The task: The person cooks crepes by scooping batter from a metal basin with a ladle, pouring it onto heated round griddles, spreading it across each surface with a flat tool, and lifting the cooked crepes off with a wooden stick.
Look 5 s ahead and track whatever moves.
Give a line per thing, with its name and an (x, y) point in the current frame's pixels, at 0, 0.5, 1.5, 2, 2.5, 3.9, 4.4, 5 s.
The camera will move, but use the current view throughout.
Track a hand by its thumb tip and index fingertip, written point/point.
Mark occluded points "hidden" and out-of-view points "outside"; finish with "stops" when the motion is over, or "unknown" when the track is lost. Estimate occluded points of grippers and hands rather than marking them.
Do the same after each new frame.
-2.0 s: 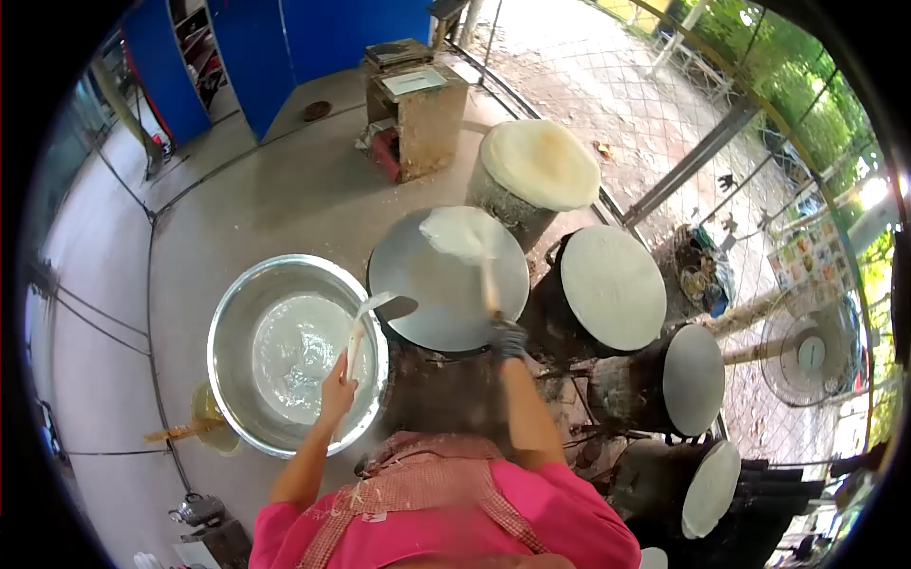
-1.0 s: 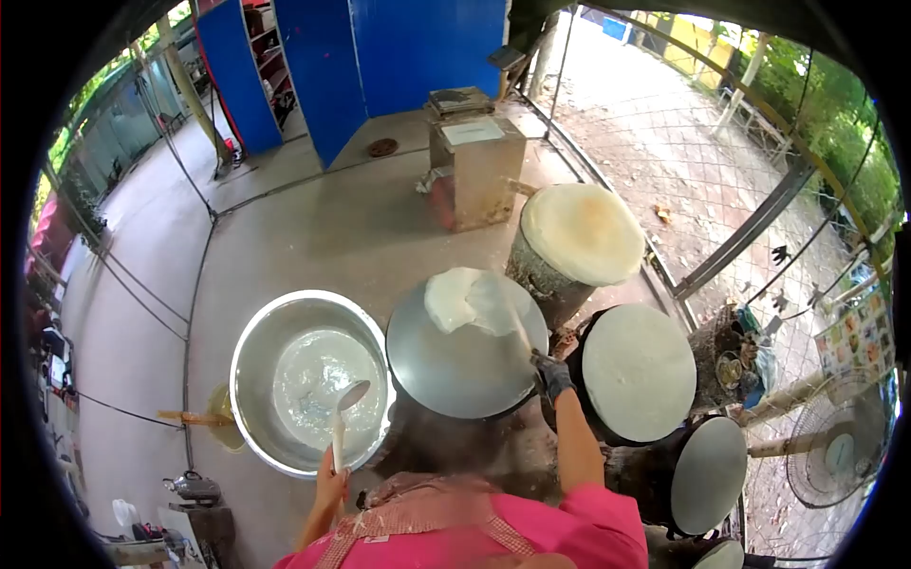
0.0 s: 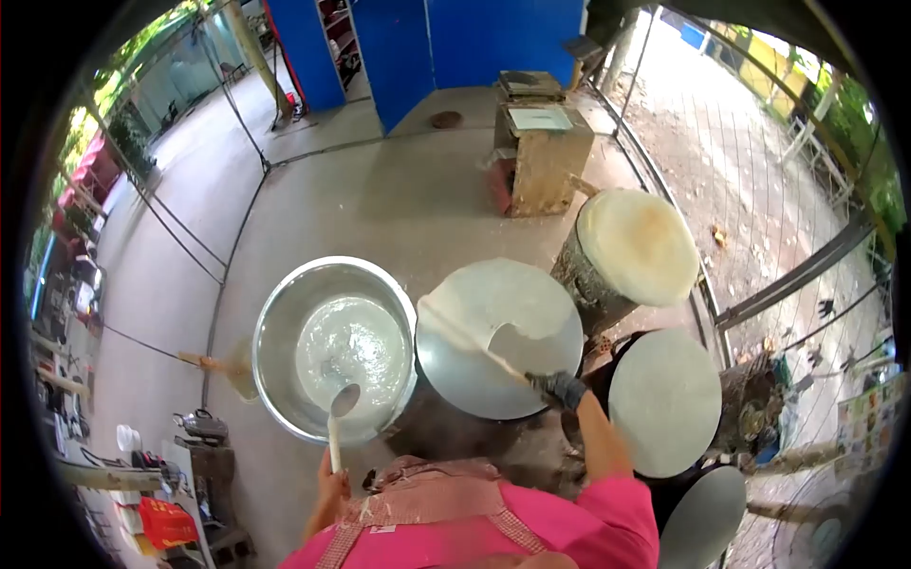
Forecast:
metal ladle with pale handle: (335, 427) (325, 440) (301, 459) (270, 467) (289, 480) (347, 469) (331, 460) (406, 386)
long flat wooden spreading stick: (484, 351) (508, 355) (539, 432) (485, 433) (476, 392) (512, 364) (561, 381) (560, 401)
left hand: (345, 473)/(332, 446) (341, 485)/(326, 462) (305, 488)/(301, 468) (263, 494)/(274, 482) (284, 502)/(280, 515) (333, 489)/(341, 487) (322, 481)/(331, 478) (405, 397)/(407, 406)
right hand: (537, 369)/(535, 372) (553, 357)/(547, 362) (554, 484)/(553, 483) (460, 475)/(468, 473) (481, 443)/(486, 444) (546, 418)/(549, 413) (553, 422)/(553, 424) (562, 443)/(569, 445)

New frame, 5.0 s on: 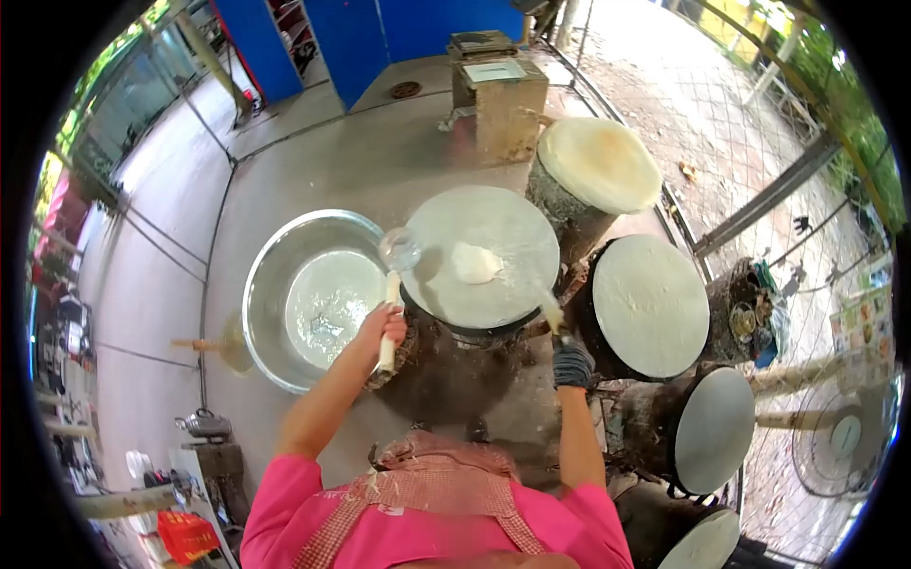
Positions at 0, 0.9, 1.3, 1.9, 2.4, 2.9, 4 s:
metal ladle with pale handle: (393, 292) (301, 374) (300, 373) (304, 358) (93, 286) (208, 334) (331, 315)
long flat wooden spreading stick: (545, 299) (410, 289) (331, 354) (337, 369) (215, 210) (320, 322) (448, 388)
left hand: (393, 304)/(396, 311) (300, 380)/(301, 386) (305, 376)/(306, 375) (309, 364)/(312, 366) (99, 310)/(105, 286) (210, 337)/(203, 354) (311, 349)/(321, 347)
right hand: (555, 341)/(562, 344) (447, 345)/(456, 338) (362, 347)/(370, 346) (357, 390)/(375, 393) (262, 286)/(272, 270) (361, 369)/(373, 364) (458, 470)/(472, 473)

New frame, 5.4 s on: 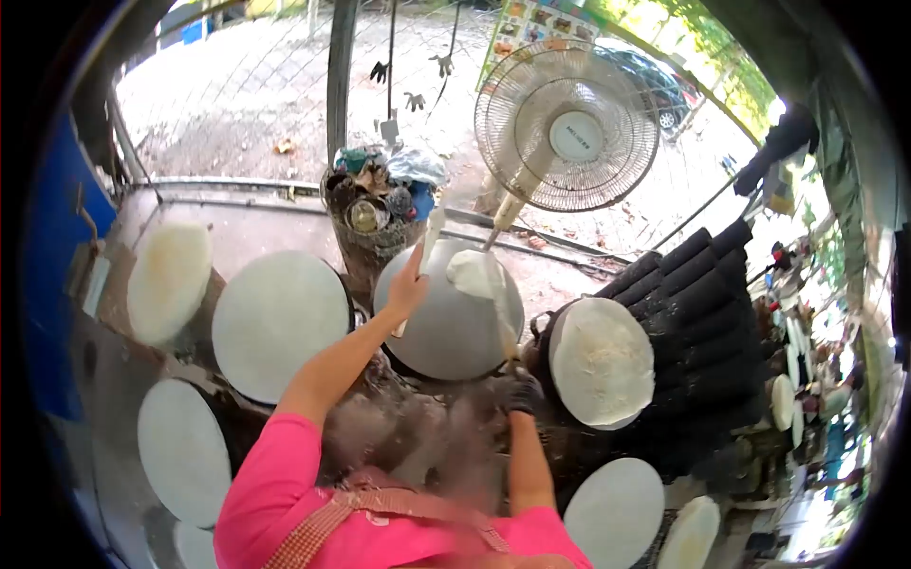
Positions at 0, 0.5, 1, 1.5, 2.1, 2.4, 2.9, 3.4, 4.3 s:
metal ladle with pale handle: (426, 253) (348, 353) (349, 360) (346, 387) (339, 426) (338, 431) (325, 446) (320, 467) (263, 491)
long flat wooden spreading stick: (503, 313) (461, 320) (488, 317) (464, 300) (500, 303) (456, 314) (466, 310) (442, 283) (445, 394)
left hand: (417, 278)/(416, 243) (335, 389)/(336, 360) (337, 396)/(335, 370) (350, 432)/(340, 401) (351, 468)/(340, 439) (352, 473)/(338, 446) (346, 490)/(328, 464) (346, 505)/(326, 482) (259, 526)/(263, 501)
right hand: (517, 363)/(505, 362) (475, 359)/(478, 356) (502, 358)/(497, 352) (488, 345)/(487, 340) (519, 330)/(512, 330) (512, 341)/(502, 339) (508, 321)/(501, 321) (508, 300)/(504, 302) (443, 433)/(448, 432)

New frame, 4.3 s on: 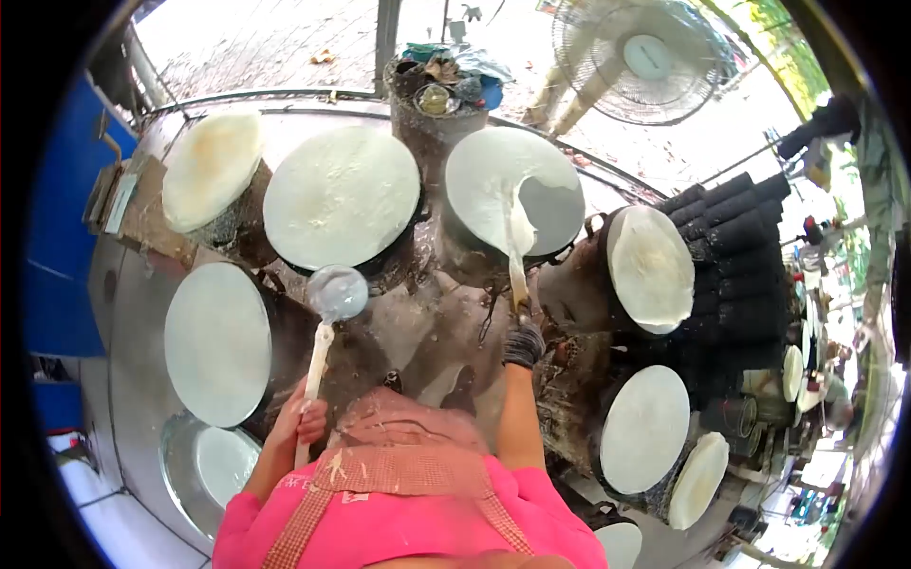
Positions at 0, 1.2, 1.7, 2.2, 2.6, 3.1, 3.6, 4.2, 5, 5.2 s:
metal ladle with pale handle: (320, 356) (371, 334) (399, 325) (370, 312) (383, 280) (467, 214) (475, 263) (558, 279) (562, 262) (576, 276)
long flat wooden spreading stick: (517, 263) (558, 233) (576, 188) (553, 229) (582, 218) (580, 243) (528, 254) (614, 263) (704, 187) (796, 268)
cooked round crepe: (652, 267) (652, 267) (652, 267) (652, 267) (652, 267) (652, 267) (652, 267) (652, 267) (673, 245) (731, 279)
left hand: (311, 398)/(318, 370) (355, 375)/(371, 362) (395, 363)/(398, 345) (363, 331)/(366, 342) (369, 294)/(372, 309) (472, 228)/(472, 228) (471, 279)/(472, 281) (543, 301)/(546, 299) (554, 263)/(550, 268) (563, 274)/(556, 280)
right hand: (511, 302)/(514, 305) (553, 284)/(551, 290) (577, 219)/(579, 223) (548, 271)/(544, 274) (580, 250)/(580, 251) (583, 286)/(587, 288) (547, 334)/(553, 331) (617, 335)/(624, 335) (700, 255)/(701, 261) (771, 295)/(770, 303)

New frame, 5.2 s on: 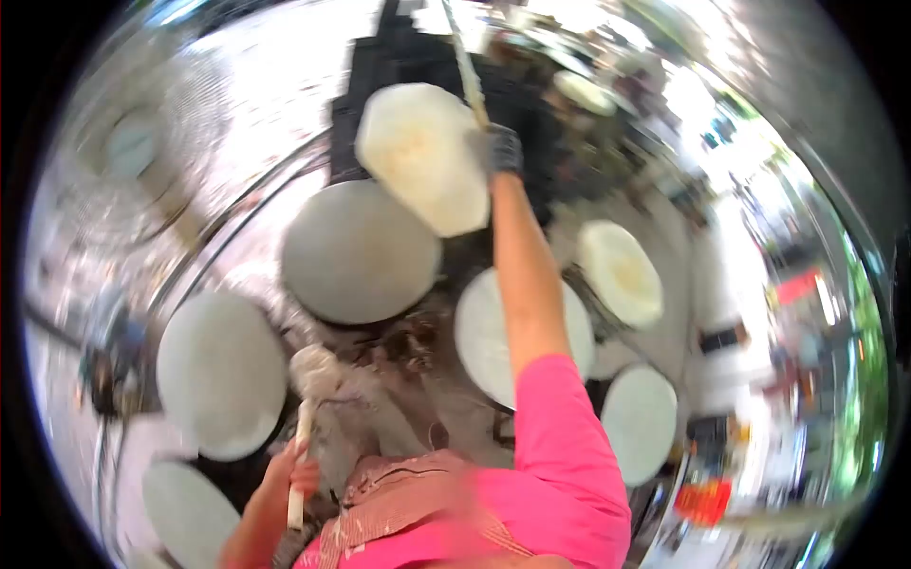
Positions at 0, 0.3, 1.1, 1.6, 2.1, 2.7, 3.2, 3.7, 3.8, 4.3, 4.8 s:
metal ladle with pale handle: (305, 424) (389, 407) (458, 379) (365, 229) (330, 219) (268, 315) (270, 330) (268, 362) (270, 371) (274, 390) (278, 401)
long flat wooden spreading stick: (467, 71) (689, 190) (681, 291) (436, 259) (401, 234) (360, 239) (407, 239) (364, 231) (372, 255) (380, 239) (362, 227)
cooked round crepe: (424, 156) (579, 181) (624, 275) stops
left hand: (299, 438)/(301, 459) (373, 423)/(376, 448) (446, 387)/(456, 414) (374, 244)/(372, 240) (323, 246)/(328, 214) (274, 362)/(265, 331) (272, 370)/(260, 339) (291, 408)/(267, 383) (295, 415)/(271, 390) (303, 431)/(280, 405) (309, 430)/(282, 408)
right hand: (471, 133)/(481, 137) (656, 206)/(652, 209) (658, 312)/(657, 317) (483, 303)/(477, 300) (432, 287)/(437, 283) (383, 259)/(394, 258) (423, 256)/(415, 258) (424, 255)/(416, 259) (423, 264)/(415, 263) (415, 240)/(410, 244) (416, 245)/(411, 243)

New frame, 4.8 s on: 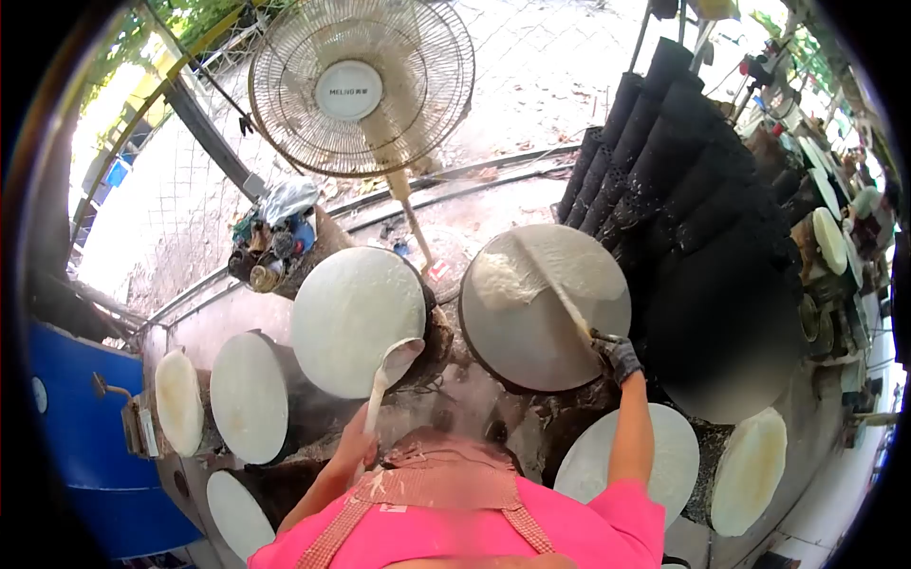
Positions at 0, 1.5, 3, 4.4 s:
metal ladle with pale handle: (376, 395) (325, 416) (360, 411) (349, 417)
long flat wooden spreading stick: (558, 292) (474, 392) (555, 385) (607, 348)
left hand: (381, 435)/(375, 401) (319, 450)/(323, 417) (336, 440)/(353, 422) (335, 439)/(346, 431)
right hand: (596, 343)/(594, 336) (526, 460)/(539, 462) (536, 430)/(540, 433) (577, 404)/(577, 401)

